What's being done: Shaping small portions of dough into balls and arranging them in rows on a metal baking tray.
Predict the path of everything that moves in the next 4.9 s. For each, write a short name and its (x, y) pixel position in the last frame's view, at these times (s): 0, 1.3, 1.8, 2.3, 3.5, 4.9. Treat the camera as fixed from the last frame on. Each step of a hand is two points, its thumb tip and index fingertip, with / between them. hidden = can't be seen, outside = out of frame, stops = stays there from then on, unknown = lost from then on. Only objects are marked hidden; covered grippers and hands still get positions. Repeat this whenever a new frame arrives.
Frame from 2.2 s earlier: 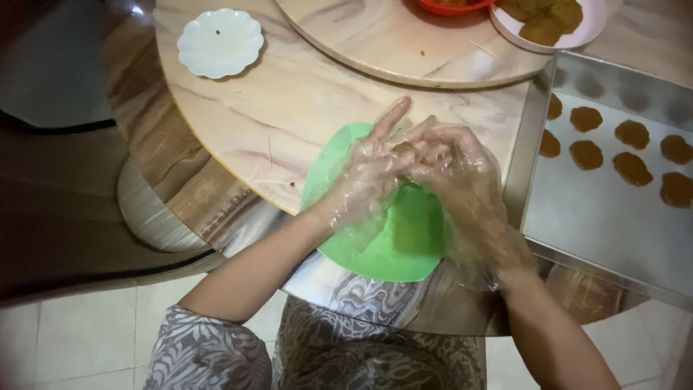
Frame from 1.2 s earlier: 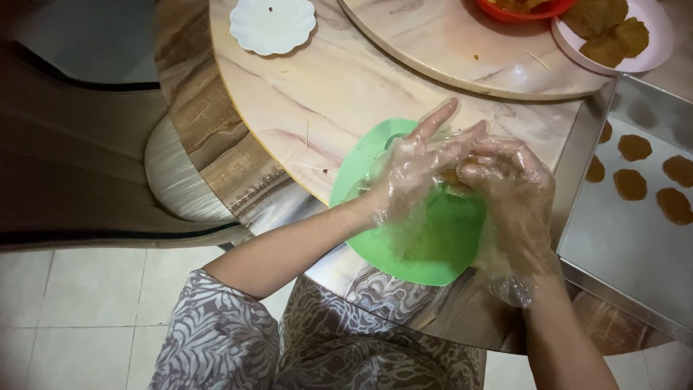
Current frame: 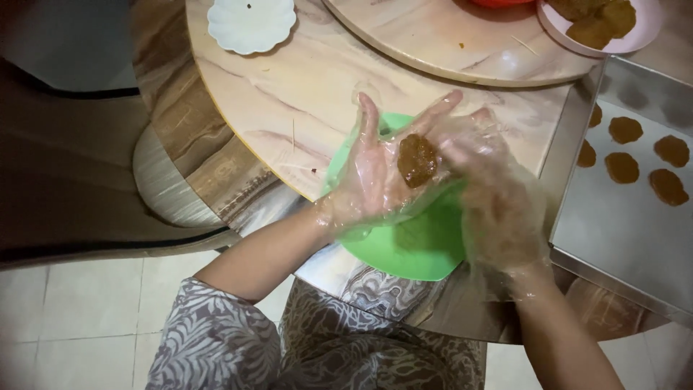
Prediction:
flattened brown dough piece: (417, 159) (408, 172) (404, 162) (403, 161) (406, 167) (399, 169)
left hand: (365, 86)/(462, 94) (366, 97)/(451, 109) (356, 90)/(454, 104) (351, 89)/(448, 100) (359, 93)/(451, 108) (358, 93)/(448, 105)
right hand: (464, 183)/(439, 150) (405, 226)/(405, 149) (418, 219)/(408, 148) (425, 235)/(406, 157) (409, 230)/(406, 143) (393, 225)/(401, 142)

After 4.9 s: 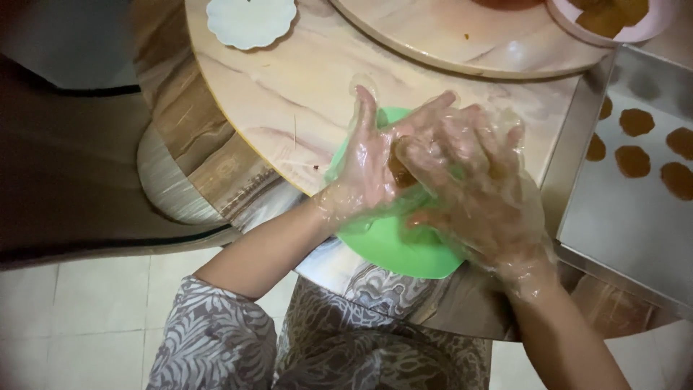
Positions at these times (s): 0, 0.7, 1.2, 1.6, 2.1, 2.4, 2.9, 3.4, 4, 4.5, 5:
flattened brown dough piece: (404, 163) (405, 157) (406, 153) (409, 155) (420, 191) (436, 181) (638, 157) (591, 184) (584, 185) stops
left hand: (361, 85)/(455, 95) (359, 86)/(449, 95) (355, 80)/(453, 90) (361, 80)/(454, 89) (408, 102)/(467, 120) (384, 87)/(454, 97) (281, 42)/(350, 9) (293, 42)/(347, 14) (278, 41)/(350, 13) (266, 47)/(332, 15) (280, 41)/(345, 15)
right hand: (398, 219)/(406, 134) (393, 222)/(403, 133) (394, 230)/(397, 144) (405, 214)/(399, 148) (412, 184)/(413, 178) (449, 179)/(454, 175) (631, 167)/(628, 153) (605, 173)/(610, 179) (602, 185)/(590, 174) (467, 194)/(454, 184) (359, 189)/(355, 182)

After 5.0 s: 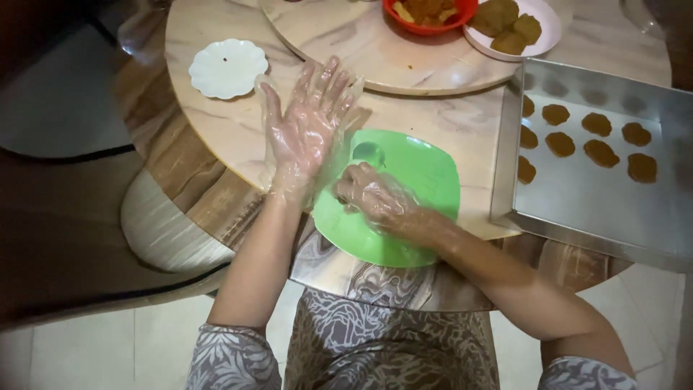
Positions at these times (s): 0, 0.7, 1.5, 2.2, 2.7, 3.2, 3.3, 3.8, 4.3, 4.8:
small brown dough lump: (342, 195) (409, 144) (392, 178) (380, 177) (400, 167) (379, 162) (384, 165) (386, 169) (387, 172) (397, 165)
left hand: (264, 83)/(311, 59) (355, 106)/(409, 105) (349, 118)/(408, 124) (338, 121)/(397, 122) (354, 123)/(406, 131) (354, 114)/(412, 122) (357, 117)/(414, 128) (363, 123)/(432, 128) (340, 134)/(398, 132) (351, 129)/(419, 118)
right hand: (343, 200)/(339, 195) (389, 153)/(393, 138) (385, 179)/(381, 166) (388, 177)/(362, 154) (389, 173)/(390, 149) (393, 166)/(388, 142) (391, 174)/(382, 148) (392, 178)/(383, 176) (387, 175)/(385, 157) (397, 152)/(394, 160)

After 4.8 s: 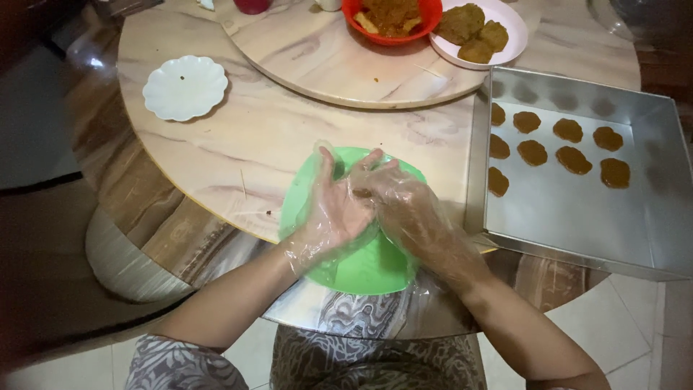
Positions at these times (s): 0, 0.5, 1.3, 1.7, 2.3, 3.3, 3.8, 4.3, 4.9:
small brown dough lump: (363, 193) hidden hidden (359, 207) (360, 189) (364, 195) (355, 191) (367, 211) (353, 201)
left hand: (315, 154)/(384, 141) (312, 156)/(374, 143) (320, 159)/(386, 150) (310, 152)/(372, 147) (335, 143)/(371, 156) (320, 135)/(389, 141) (323, 151)/(393, 150) (334, 144)/(397, 156) (323, 139)/(406, 155)
right hand: (360, 182)/(357, 191) (360, 209)/(334, 192) (343, 214)/(336, 203) (344, 220)/(350, 203) (355, 187)/(353, 185) (368, 197)/(370, 191) (370, 198)/(357, 202) (351, 212)/(348, 204) (357, 207)/(353, 181)

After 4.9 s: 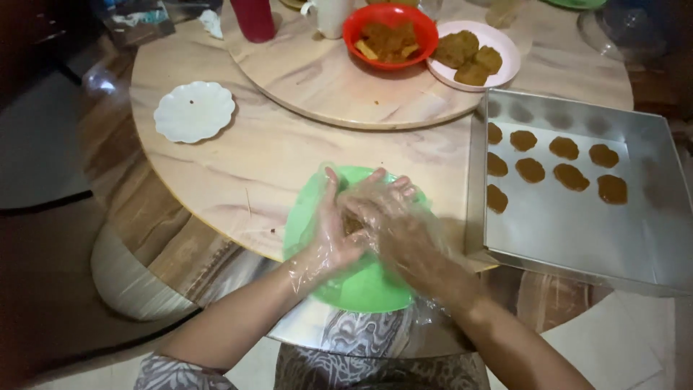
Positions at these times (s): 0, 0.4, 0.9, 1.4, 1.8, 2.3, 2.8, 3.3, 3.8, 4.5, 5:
small brown dough lump: (353, 222) (361, 229) (365, 227) (371, 225) (371, 224) (370, 222) (358, 217) (370, 228) (367, 220) (369, 225) (371, 228)
left hand: (324, 163)/(402, 178) (332, 169)/(400, 182) (339, 175)/(398, 184) (342, 172)/(396, 201) (348, 174)/(408, 188) (337, 175)/(399, 186) (331, 169)/(394, 174) (341, 176)/(399, 189) (337, 173)/(389, 182) (333, 170)/(398, 177) (341, 179)/(399, 189)
right hand: (356, 227)/(353, 202) (356, 235)/(361, 219) (381, 205)/(372, 208) (365, 212)/(357, 217) (398, 213)/(387, 223) (365, 214)/(367, 219) (355, 231)/(355, 214) (367, 217)/(368, 192) (370, 215)/(372, 198) (374, 203)/(374, 201) (363, 209)/(359, 219)

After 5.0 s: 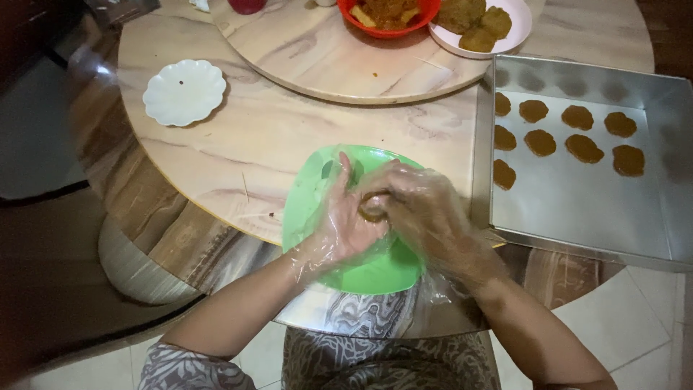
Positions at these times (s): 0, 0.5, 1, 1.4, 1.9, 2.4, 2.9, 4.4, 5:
small brown dough lump: (372, 208) (363, 209) (365, 213) (366, 216) (372, 204) (373, 209) (357, 208) (379, 191) (384, 197)
left hand: (341, 157)/(402, 166) (325, 155)/(388, 160) (330, 155)/(397, 160) (338, 161)/(398, 175) (345, 161)/(400, 170) (344, 159)/(401, 172) (321, 153)/(392, 149) (339, 154)/(397, 155) (367, 160)/(407, 170)
right hand: (363, 189)/(359, 199) (354, 215)/(360, 198) (384, 189)/(373, 192) (365, 211)/(355, 199) (361, 201)/(359, 203) (362, 201)/(356, 205) (355, 220)/(352, 212) (369, 197)/(361, 203) (391, 170)/(381, 166)

